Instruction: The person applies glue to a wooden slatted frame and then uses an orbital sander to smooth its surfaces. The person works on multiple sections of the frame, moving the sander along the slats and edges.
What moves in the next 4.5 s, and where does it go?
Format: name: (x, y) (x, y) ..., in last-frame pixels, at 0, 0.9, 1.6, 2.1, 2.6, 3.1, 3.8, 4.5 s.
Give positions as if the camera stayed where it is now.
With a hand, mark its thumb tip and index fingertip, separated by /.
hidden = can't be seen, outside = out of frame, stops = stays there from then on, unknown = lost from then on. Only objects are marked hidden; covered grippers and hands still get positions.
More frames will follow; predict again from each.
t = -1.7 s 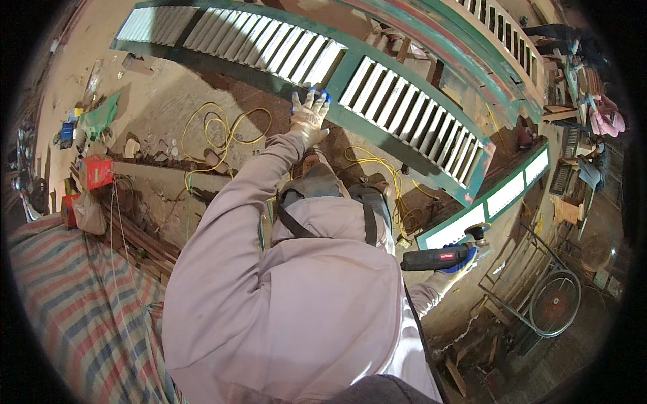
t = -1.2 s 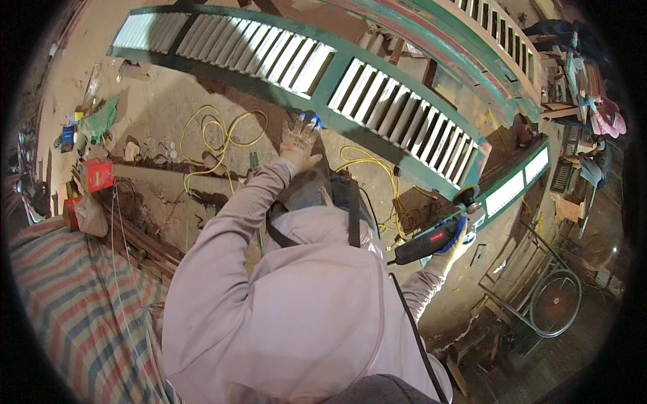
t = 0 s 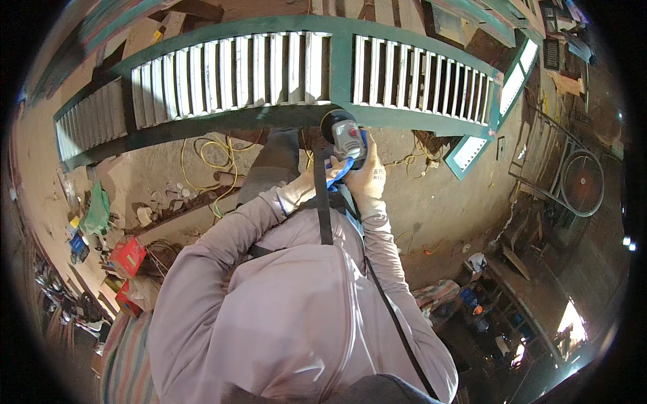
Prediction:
black and silver power sander: (348, 141) (335, 135) (361, 145) (397, 44) (374, 25) (375, 26) (360, 25) (432, 114)
left hand: (339, 170)/(344, 164) (332, 159)/(338, 154) (367, 169)/(368, 166) (412, 57)/(402, 79) (397, 36)/(387, 53) (392, 29)/(390, 53) (377, 28)/(378, 53) (352, 139)/(347, 100)
right hand: (335, 159)/(367, 133) (334, 152)/(361, 127) (350, 161)/(384, 136) (387, 54)/(411, 28) (370, 31)/(380, 4) (373, 35)/(381, 7) (360, 40)/(374, 13) (441, 83)/(451, 75)

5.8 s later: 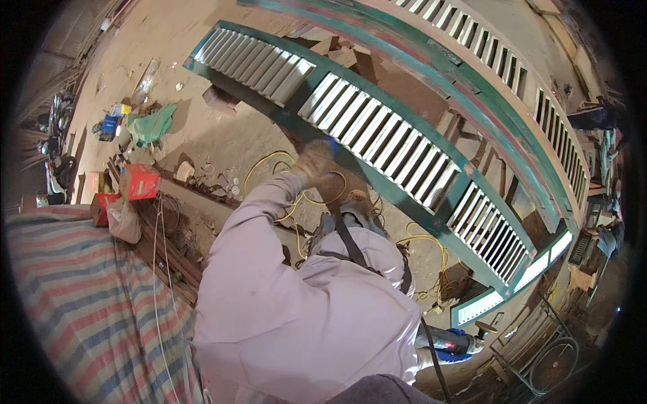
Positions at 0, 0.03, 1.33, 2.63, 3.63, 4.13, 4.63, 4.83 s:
black and silver power sander: (452, 341) (451, 341) (461, 316) (420, 145) (356, 63) (347, 61) stops
left hand: (329, 173)/(337, 153) (322, 168)/(326, 145) (313, 68)/(311, 51) (425, 207)/(416, 179) (366, 67)/(369, 87) (352, 57)/(360, 77) (353, 55)/(361, 73) (354, 60)/(362, 79)
right hand: (468, 356)/(471, 339) (470, 355)/(473, 338) (493, 322)/(486, 309) (409, 134)/(435, 124) (351, 63)/(364, 51) (349, 64)/(354, 51) (351, 60)/(353, 46) (354, 66)/(357, 50)

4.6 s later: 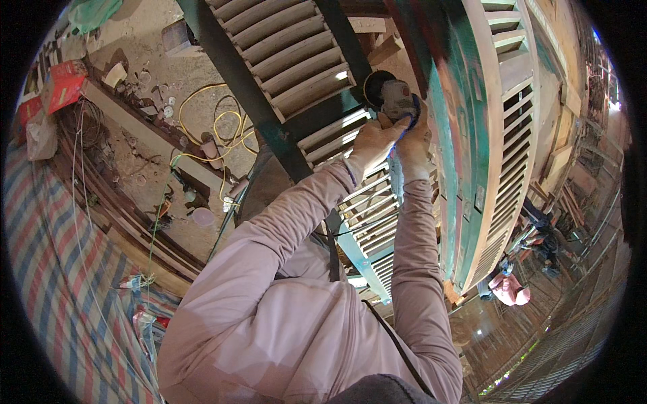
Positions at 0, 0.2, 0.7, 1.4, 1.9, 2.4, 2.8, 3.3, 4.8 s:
black and silver power sander: (395, 109) (391, 112) (396, 107) (397, 252) (359, 315) (337, 333) (328, 330) (321, 333) (339, 332)
green louvered wooden shutter: (359, 192) (359, 192) (359, 192) (359, 192) (359, 192) (359, 192) (359, 192) (359, 192) (350, 159)
left hand: (409, 123)/(395, 133) (403, 126)/(390, 138) (409, 120)/(398, 128) (308, 189)/(320, 156) (309, 186)/(311, 153) (304, 223)/(324, 199) (304, 226)/(327, 206) (292, 215)/(312, 191) (308, 132)/(319, 140)
right hand: (399, 114)/(414, 97) (395, 121)/(413, 102) (396, 116)/(420, 98) (404, 242)/(425, 238) (379, 315)/(380, 311) (351, 342)/(351, 333) (340, 344)/(343, 331) (333, 347)/(336, 336) (351, 346)/(353, 334)

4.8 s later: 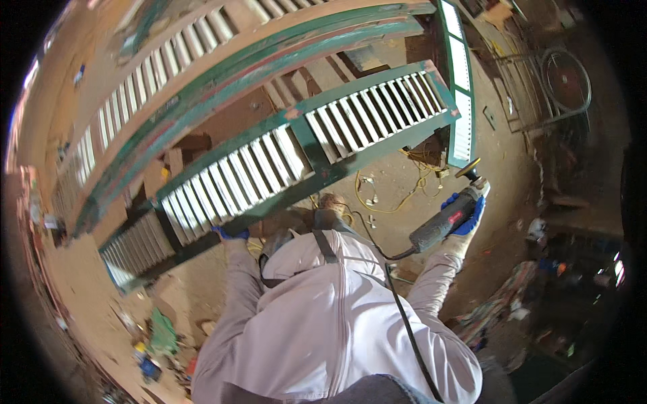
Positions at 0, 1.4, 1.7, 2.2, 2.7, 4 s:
black and silver power sander: (450, 217) (442, 236) (438, 224) (441, 201) (439, 169) (257, 110)
green louvered wooden shutter: (243, 180) (242, 119) (236, 122) (210, 145) (223, 132) (184, 167)
left hand: (213, 221)/(218, 212) (163, 120)/(171, 140) (159, 127)/(164, 153) (165, 142)/(168, 152) (174, 140)/(177, 170) (196, 158)/(181, 133)
right hand: (484, 203)/(465, 193) (477, 228)/(461, 217) (475, 213)/(457, 201) (474, 171)/(460, 166) (456, 132)/(441, 130) (244, 70)/(247, 60)

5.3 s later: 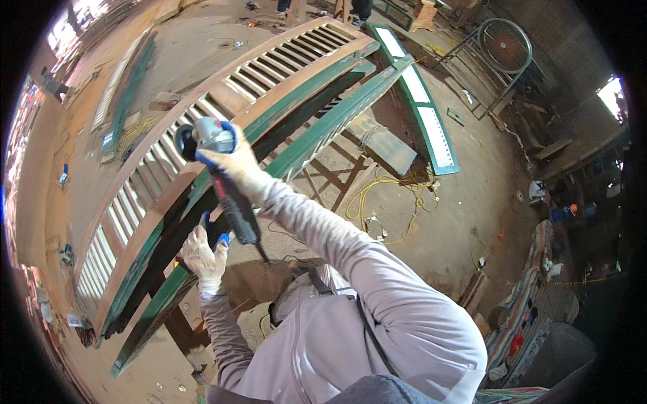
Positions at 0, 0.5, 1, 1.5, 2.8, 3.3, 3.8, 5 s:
black and silver power sander: (224, 180) (439, 125) (448, 102) (333, 106) (282, 122) (403, 83) (447, 89) (436, 81)
green louvered wooden shutter: (238, 207) (284, 177) (282, 178) (265, 177) (273, 172) (284, 163) (308, 151) (308, 153)
left hand: (229, 236)/(201, 218) (264, 214)/(226, 198) (263, 215)/(239, 195) (307, 138)/(279, 130) (308, 152)/(281, 139) (303, 156)/(275, 143) (309, 164)/(282, 157) (306, 168)/(278, 162)
right hand: (198, 158)/(222, 125) (429, 107)/(439, 87) (452, 77)/(438, 79) (318, 78)/(312, 70) (262, 113)/(277, 79) (387, 68)/(387, 50) (438, 84)/(439, 67) (428, 80)/(428, 63)

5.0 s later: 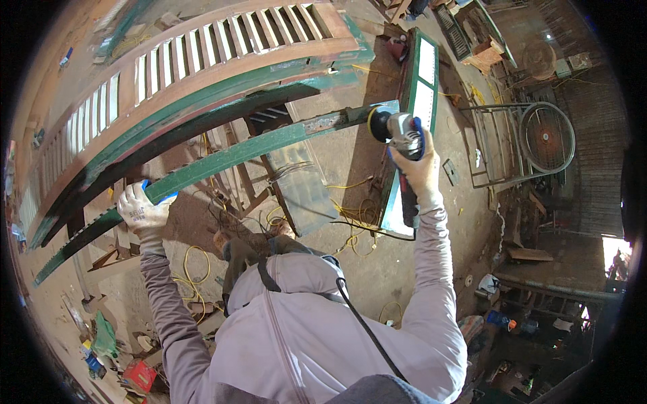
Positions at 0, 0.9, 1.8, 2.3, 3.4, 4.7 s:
black and silver power sander: (405, 157) (404, 160) (407, 145) (402, 192) (248, 282) (74, 265)
green louvered wooden shutter: (182, 178) (184, 182) (183, 182) (159, 183) (89, 224) (56, 252)
left hand: (172, 195)/(142, 182) (173, 197)/(144, 184) (172, 197)/(144, 188) (170, 187)/(141, 171) (82, 234)/(64, 222) (55, 259)/(47, 249)
right hand: (392, 150)/(414, 122) (391, 152)/(415, 124) (395, 141)/(417, 115) (404, 167)/(429, 151) (229, 256)/(260, 224) (56, 240)/(50, 218)

